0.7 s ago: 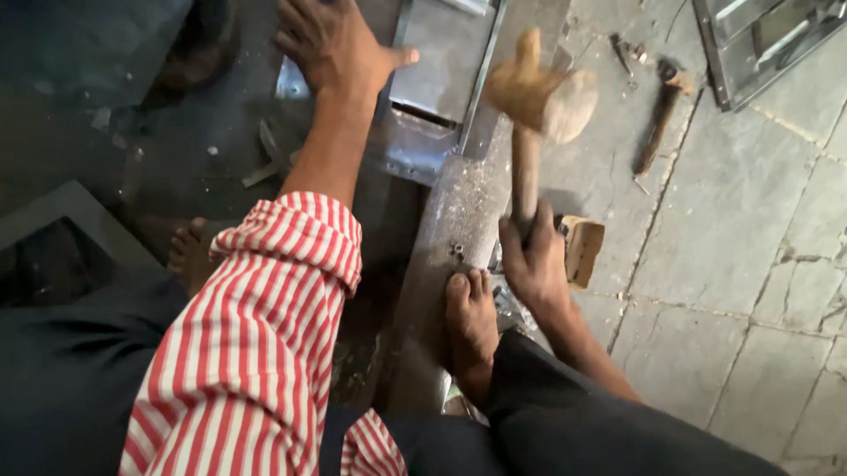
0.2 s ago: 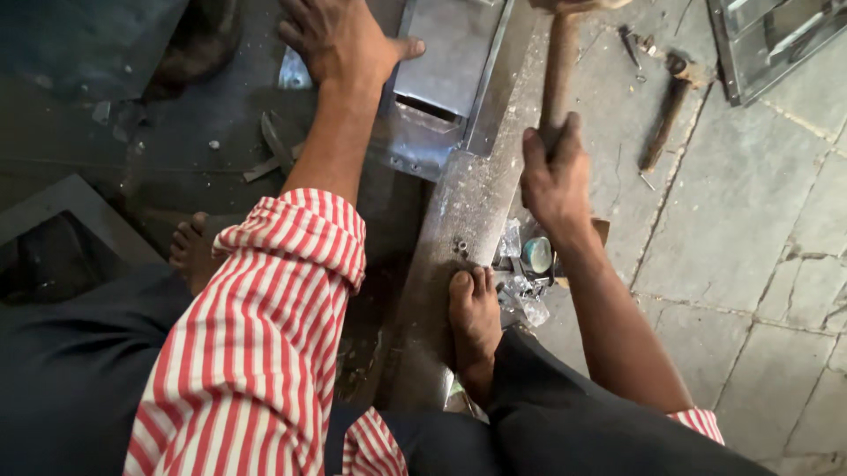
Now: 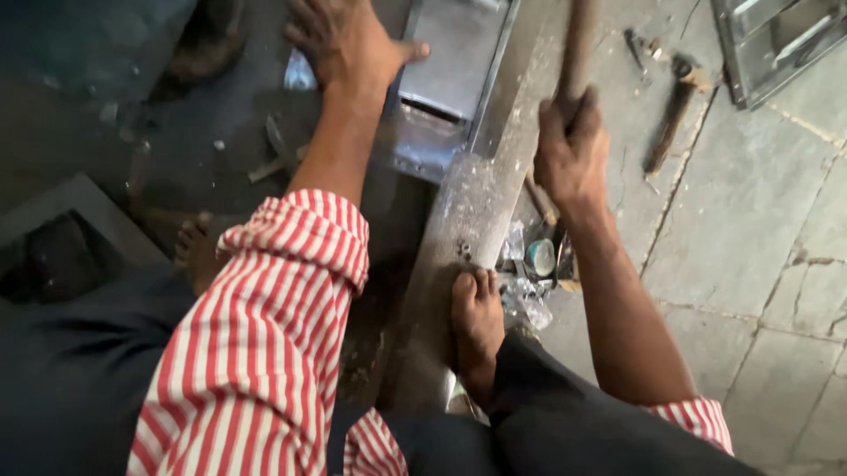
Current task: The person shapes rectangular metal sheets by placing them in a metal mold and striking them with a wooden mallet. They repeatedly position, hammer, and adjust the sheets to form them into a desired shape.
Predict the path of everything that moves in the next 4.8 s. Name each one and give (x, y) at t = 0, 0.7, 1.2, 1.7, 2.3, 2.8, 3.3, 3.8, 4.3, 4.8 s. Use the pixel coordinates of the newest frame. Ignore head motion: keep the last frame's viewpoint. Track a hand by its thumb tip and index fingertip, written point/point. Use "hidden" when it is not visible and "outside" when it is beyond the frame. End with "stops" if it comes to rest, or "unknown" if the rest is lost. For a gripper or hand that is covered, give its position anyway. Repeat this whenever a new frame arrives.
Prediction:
wooden mallet: (580, 37) (571, 13) (597, 118) (566, 178) (530, 248) stops
metal sheet with rails and sliding panel: (430, 63) (426, 64) (436, 57) (543, 64) (716, 11) (840, 113) (791, 106) outside (523, 133) (518, 136)
left hand: (418, 52)/outside (419, 58)/outside (382, 20)/outside (468, 105)/(474, 96) (462, 104)/(466, 107) (617, 171)/(581, 133) (643, 208)/(595, 197) (647, 216)/(588, 173) (415, 150)/(363, 111) (392, 171)/(370, 146)
right hand: (544, 103)/(553, 108) (557, 22)/(564, 26) (562, 181)/(565, 189) (544, 232)/(570, 194) (697, 120)/(698, 91) (627, 140)/(655, 125) (641, 107)/(653, 94) (645, 163)/(688, 98) (609, 157)/(581, 143) (601, 200)/(574, 193)

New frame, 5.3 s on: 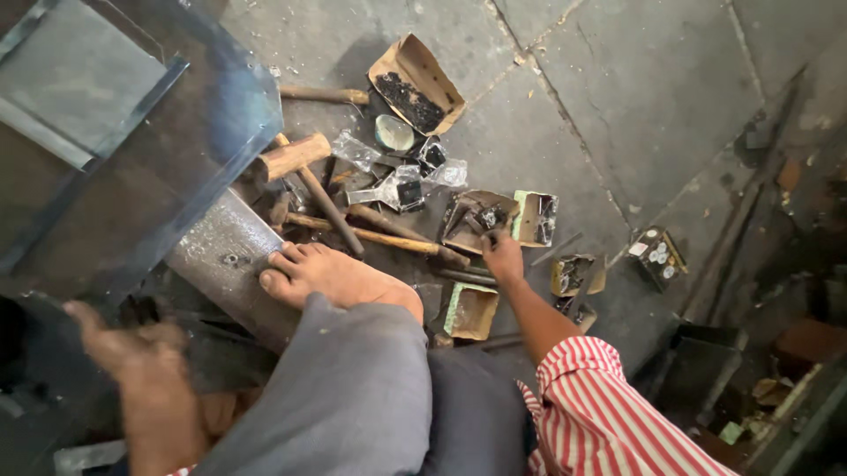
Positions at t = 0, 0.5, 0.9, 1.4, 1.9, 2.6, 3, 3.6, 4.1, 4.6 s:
small black lock: (488, 225) (440, 176) (344, 235) (225, 253) (59, 308) (247, 307) (265, 328) (291, 358) (311, 380) hidden
bunch of silver keys: hidden hidden (358, 240) (185, 310) outside (255, 340) (274, 325) stops
left hand: (76, 305)/(113, 287) (158, 328)/(134, 336) (312, 259)/(277, 212) (239, 281)/(206, 212) (82, 333)/outside (255, 330)/(250, 306) (389, 416)/(392, 419) (371, 412)/(377, 415) (339, 401)/(345, 400) (317, 343)/(314, 315)
right hand: (484, 239)/(488, 237) (426, 174)/(430, 177) (372, 214)/(368, 221) (272, 209)/(260, 195) (75, 189)/(92, 180) (329, 275)/(308, 284) (407, 204)/(412, 197) (286, 203)/(283, 193) (292, 210)/(276, 203) (343, 271)/(330, 271)

